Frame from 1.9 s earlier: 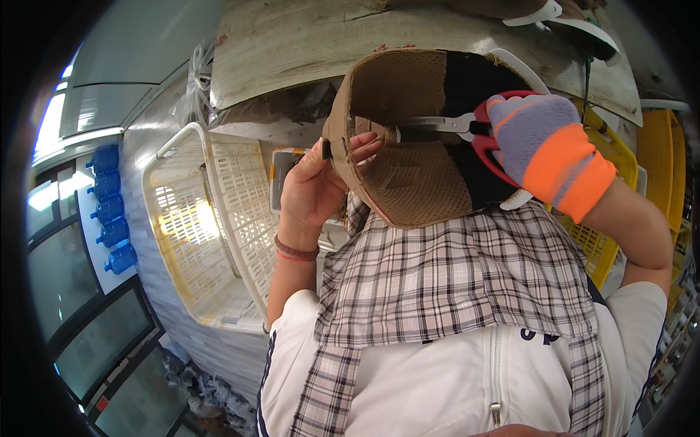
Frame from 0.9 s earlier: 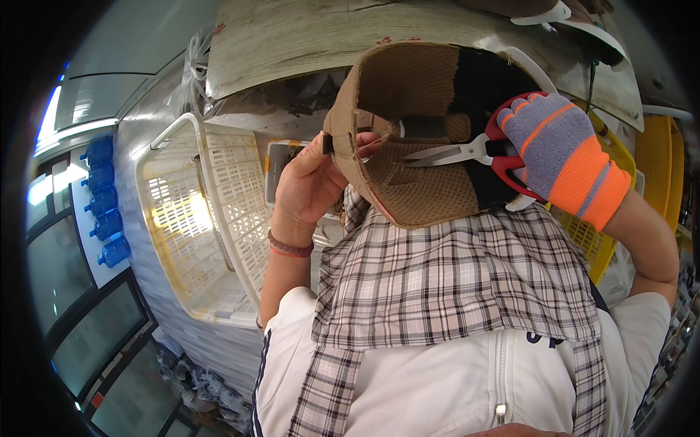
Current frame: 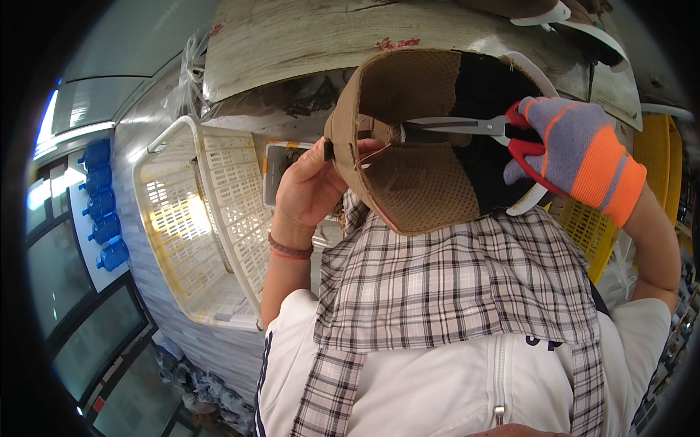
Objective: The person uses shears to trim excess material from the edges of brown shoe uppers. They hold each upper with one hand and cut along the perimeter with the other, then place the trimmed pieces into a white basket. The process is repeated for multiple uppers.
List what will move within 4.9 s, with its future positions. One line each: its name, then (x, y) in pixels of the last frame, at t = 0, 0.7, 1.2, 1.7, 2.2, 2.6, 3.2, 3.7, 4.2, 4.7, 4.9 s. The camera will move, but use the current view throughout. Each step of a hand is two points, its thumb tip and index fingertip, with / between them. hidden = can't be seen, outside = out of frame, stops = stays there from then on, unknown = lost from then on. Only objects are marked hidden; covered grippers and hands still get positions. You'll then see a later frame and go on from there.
red-handled shears: (492, 127) (479, 145) (468, 147) (467, 150) (492, 135) (478, 120) (472, 120) (471, 141) (656, 119) (617, 205) (607, 199)
brown shoe upper: (429, 138) (439, 140) (435, 142) (437, 144) (433, 141) (432, 139) (434, 137) (433, 137) (576, 89) (603, 196) (589, 175)
stack of nested brown shoe uppers: hidden hidden hidden hidden hidden hidden hidden hidden (546, 173) (546, 173) (591, 162)
left hand: (320, 143)/(352, 146) (327, 152)/(358, 143) (327, 155)/(365, 131) (324, 155)/(369, 129) (318, 138)/(360, 106) (311, 134)/(358, 102) (310, 131)/(357, 101) (313, 132)/(358, 99) (473, 18)/(506, 15) (574, 167)/(577, 156) (566, 144)/(562, 134)
right hand: (505, 172)/(523, 116) (492, 185)/(517, 131) (481, 191)/(507, 133) (478, 198)/(511, 147) (537, 166)/(525, 148) (519, 151)/(516, 137) (494, 143)/(509, 136) (490, 164)/(517, 136) (616, 173)/(613, 106) (601, 206)/(612, 191) (583, 210)/(589, 184)

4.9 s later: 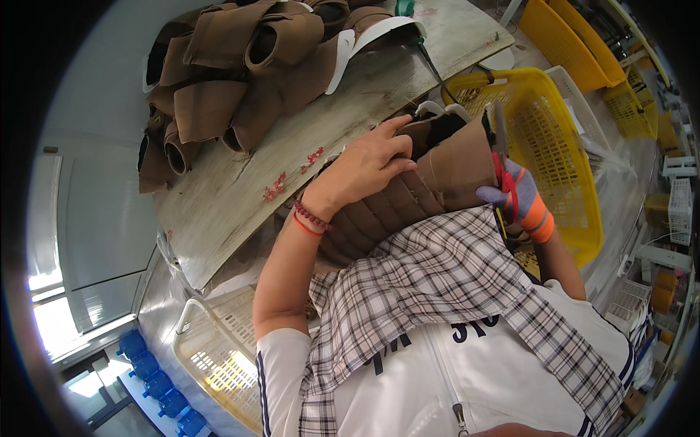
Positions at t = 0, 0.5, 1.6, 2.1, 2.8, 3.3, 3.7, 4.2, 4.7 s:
red-handled shears: (500, 158) (425, 164) (495, 106) (342, 143) (342, 147) (340, 140) (350, 178) (350, 180) (292, 181)
brown shoe upper: hidden hidden (213, 193) (282, 220) (281, 221) (283, 222) (284, 230) (285, 230) (291, 223)
stack of nested brown shoe uppers: (377, 208) (360, 214) (349, 247) stops
left hand: (412, 167)/(403, 162) (406, 176)/(408, 168) (180, 263)/(179, 240) (231, 282)/(234, 263) (231, 283)/(234, 270) (234, 282)/(236, 261) (231, 287)/(234, 260) (233, 285)/(236, 259) (236, 270)/(245, 255)
right hand: (481, 194)/(476, 163) (414, 190)/(404, 166) (485, 133)/(472, 106) (363, 136)/(349, 117) (360, 144)/(348, 127) (355, 136)/(345, 120) (371, 171)/(356, 153) (374, 170)/(358, 150) (317, 164)/(296, 146)

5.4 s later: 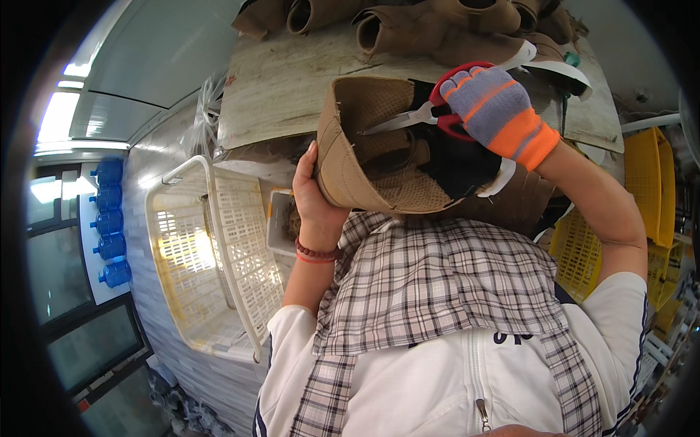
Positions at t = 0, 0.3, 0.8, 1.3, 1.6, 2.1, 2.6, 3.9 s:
red-handled shears: (423, 115) (429, 113) (427, 116) (461, 71) (477, 112) (483, 117) (471, 117) (430, 172)
brown shoe upper: (400, 145) (402, 144) (403, 145) (405, 145) (406, 146) (408, 148) (410, 147) (390, 166)
left hand: (310, 146)/(330, 144) (308, 144)/(329, 143) (309, 145)/(331, 143) (309, 143)/(328, 140) (312, 146)/(328, 143) (312, 145)/(330, 141) (315, 144)/(333, 141) (310, 177)/(326, 181)
right hand: (463, 117)/(452, 88) (461, 118)/(457, 88) (460, 124)/(458, 97) (477, 97)/(477, 75) (500, 121)/(499, 92) (507, 126)/(506, 100) (497, 123)/(492, 95) (467, 173)/(461, 146)

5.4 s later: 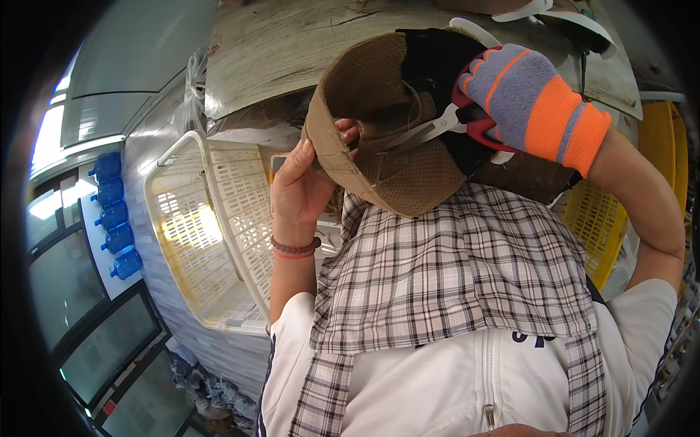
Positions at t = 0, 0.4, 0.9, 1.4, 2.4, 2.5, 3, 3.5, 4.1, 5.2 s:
red-handled shears: (446, 121) (448, 119) (449, 119) (449, 119) (446, 118) (444, 116) (428, 128) (427, 132) (451, 111) (541, 65)
brown shoe upper: (396, 120) (396, 120) (398, 119) (398, 120) (399, 123) (399, 122) (396, 125) (397, 127) (401, 126) (390, 95)
left hand: (305, 141)/(328, 139) (305, 141)/(330, 134) (306, 139)/(332, 133) (305, 140)/(332, 132) (308, 145)/(330, 157) (309, 146)/(330, 158) (304, 156)/(338, 148) (305, 157)/(333, 151) (306, 147)/(330, 147) (277, 136)/(299, 101)
right hand: (492, 116)/(473, 82) (494, 111)/(472, 80) (497, 114)/(476, 81) (496, 114)/(474, 79) (476, 140)/(490, 99) (472, 147)/(492, 103) (456, 172)/(475, 109) (448, 172)/(478, 120) (489, 123)/(496, 119) (544, 89)/(548, 99)

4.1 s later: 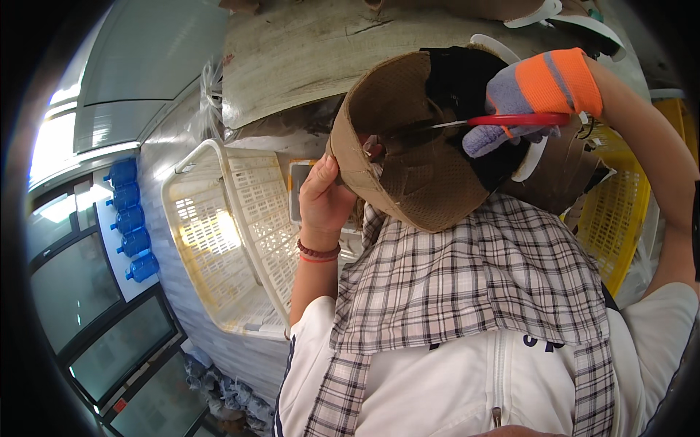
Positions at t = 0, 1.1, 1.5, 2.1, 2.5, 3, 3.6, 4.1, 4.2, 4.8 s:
red-handled shears: (468, 122) (555, 75) (500, 100) (534, 66) (575, 69) (558, 102) (694, 259) (592, 184) (575, 174) (582, 169)
brown shoe upper: (421, 139) (410, 108) (412, 62) (404, 38) (395, 46) (439, 25) (669, 203) (591, 195) (590, 189) hidden
stack of nested brown shoe uppers: (541, 180) (541, 180) (541, 180) (541, 180) (541, 180) (541, 180) (541, 180) (569, 191) (557, 183) (493, 148)
left hand: (329, 161)/(353, 160) (300, 150)/(320, 115) (296, 144)/(302, 89) (284, 145)/(291, 92) (280, 130)/(289, 83) (289, 103)/(308, 49) (617, 172)/(625, 148) (554, 179)/(569, 184) (551, 170)/(570, 171) (365, 144)/(372, 138)
right hand: (505, 134)/(512, 129) (559, 101)/(562, 109) (509, 104)/(509, 116) (528, 92)/(507, 108) (576, 95)/(540, 108) (558, 116)/(537, 128) (668, 217)/(683, 210) (559, 199)/(565, 170) (546, 191)/(555, 164) (557, 192)/(557, 167)

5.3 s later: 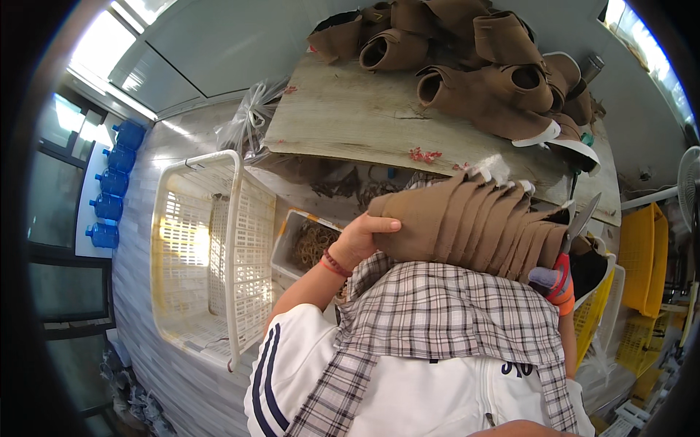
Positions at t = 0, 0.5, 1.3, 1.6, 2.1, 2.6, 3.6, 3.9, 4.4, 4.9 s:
red-handled shears: (568, 246) (433, 91) (458, 118) (470, 140) (487, 131) (487, 130) (486, 128) (446, 98) (419, 63) (375, 83)
stack of nested brown shoe uppers: (476, 227) (358, 102) (366, 104) (363, 104) (359, 108) (361, 115) (359, 106) (365, 103) (366, 114) (328, 115)
white plastic basket: (213, 253) (213, 253) (213, 253) (213, 253) (210, 259) (214, 262) (220, 270) stops
left hand: (394, 222)/(408, 200) (270, 137)/(278, 119) (268, 137)/(272, 130) (246, 162)/(251, 162) (238, 301)/(226, 308) (247, 296)/(246, 298) (239, 178)/(242, 181) (258, 134)/(271, 129) (282, 138)/(299, 124) (256, 167)/(263, 143)
right hand: (529, 273)/(530, 238) (409, 124)/(405, 105) (437, 129)/(438, 118) (450, 142)/(448, 130) (473, 136)/(463, 127) (470, 136)/(462, 129) (462, 133)/(460, 125) (425, 111)/(430, 107) (400, 82)/(393, 75) (363, 105)/(367, 87)

